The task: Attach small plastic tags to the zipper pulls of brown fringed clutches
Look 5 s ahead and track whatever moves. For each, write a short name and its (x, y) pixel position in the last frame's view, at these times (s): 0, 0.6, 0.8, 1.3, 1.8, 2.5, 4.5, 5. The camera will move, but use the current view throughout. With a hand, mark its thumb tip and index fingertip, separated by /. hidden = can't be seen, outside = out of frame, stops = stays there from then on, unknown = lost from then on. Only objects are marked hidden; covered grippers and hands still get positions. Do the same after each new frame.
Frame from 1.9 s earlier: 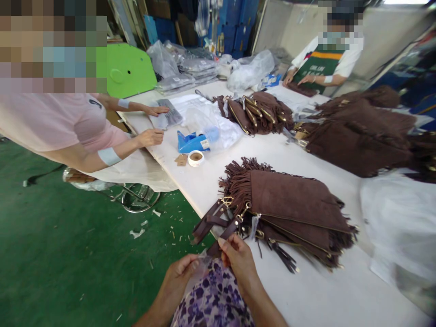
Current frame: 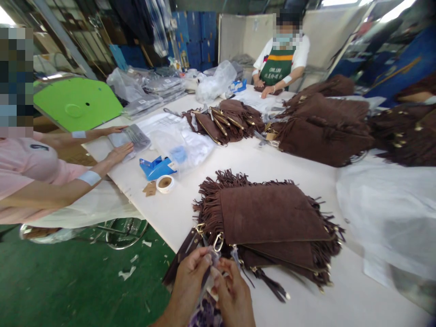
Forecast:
clear plastic sleeve: (211, 272) (209, 264) (205, 266) (210, 258) (211, 284) (214, 297) hidden hidden
brown clutch wrist strap: (210, 274) (210, 264) (207, 265) (210, 259) (211, 284) (214, 297) hidden hidden
left hand: (212, 254)/(213, 250) (211, 253)/(215, 259) (205, 256)/(209, 263) (210, 251)/(214, 251) (222, 240)/(223, 243) (221, 263)/(222, 255) unknown
right hand: (217, 270)/(217, 264) (226, 259)/(223, 245) (225, 261)/(222, 238) (226, 247)/(221, 245) (228, 254)/(220, 241) (230, 251)/(224, 250) outside outside

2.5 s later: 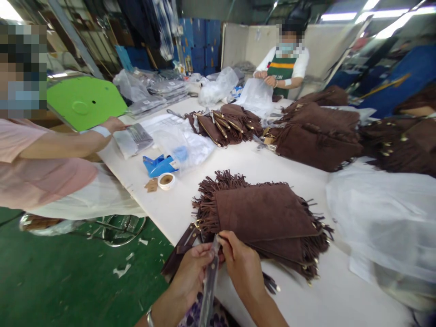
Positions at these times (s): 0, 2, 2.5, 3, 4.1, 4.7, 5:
clear plastic sleeve: (210, 283) hidden hidden hidden (195, 292) (206, 259) (207, 258)
brown clutch wrist strap: (210, 283) hidden hidden hidden (195, 292) (204, 264) (205, 263)
right hand: (226, 243)/(221, 242) outside outside (357, 297)/(352, 301) (216, 256)/(205, 255) (218, 259)/(222, 253) (216, 259)/(217, 266)

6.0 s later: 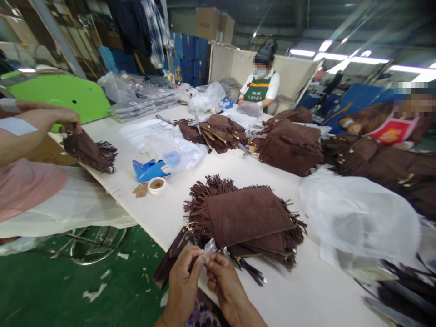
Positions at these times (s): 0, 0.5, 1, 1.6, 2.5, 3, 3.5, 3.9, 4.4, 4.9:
clear plastic sleeve: (206, 257) (200, 287) (207, 288) (204, 291) (198, 289) (198, 293) (195, 293) (203, 269) (196, 307) (198, 313)
brown clutch wrist strap: (204, 261) (200, 287) (207, 288) (204, 291) (198, 289) (198, 293) (195, 293) (203, 269) (196, 307) (198, 313)
left hand: (203, 257)/(205, 259) (203, 256)/(203, 260) (207, 259)/(203, 258) (208, 258)/(198, 253) (211, 255)/(211, 259) (213, 258)/(213, 260) (210, 260)/(205, 263) (206, 261)/(205, 264) (205, 267)/(205, 258) (213, 290)/(212, 282)
right hand: (205, 260)/(210, 264) (207, 258)/(204, 263) (211, 258)/(207, 265) (212, 258)/(208, 262) (213, 256)/(211, 264) (214, 256)/(211, 261) (213, 263)/(207, 267) (208, 272)/(204, 269) (230, 279)/(224, 269) (224, 280)/(219, 276)

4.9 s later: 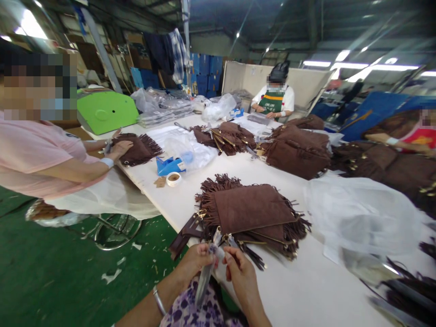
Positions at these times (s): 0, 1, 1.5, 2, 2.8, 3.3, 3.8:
clear plastic sleeve: (205, 275) (189, 270) (188, 270) (188, 259) (191, 256) (190, 237) (180, 232)
brown clutch wrist strap: (205, 275) (189, 270) (188, 270) (188, 259) (191, 256) (190, 237) (180, 232)
left hand: (218, 258)/(217, 256) (169, 273)/(184, 282) (163, 264)/(167, 263) (86, 187)/(81, 183) (195, 257)/(194, 262) (185, 249)/(181, 250) (159, 238)/(166, 238)
right hand: (228, 253)/(223, 252) (210, 238)/(208, 249) (204, 243)/(204, 245) (206, 236)/(204, 239) (211, 238)/(205, 238) unknown

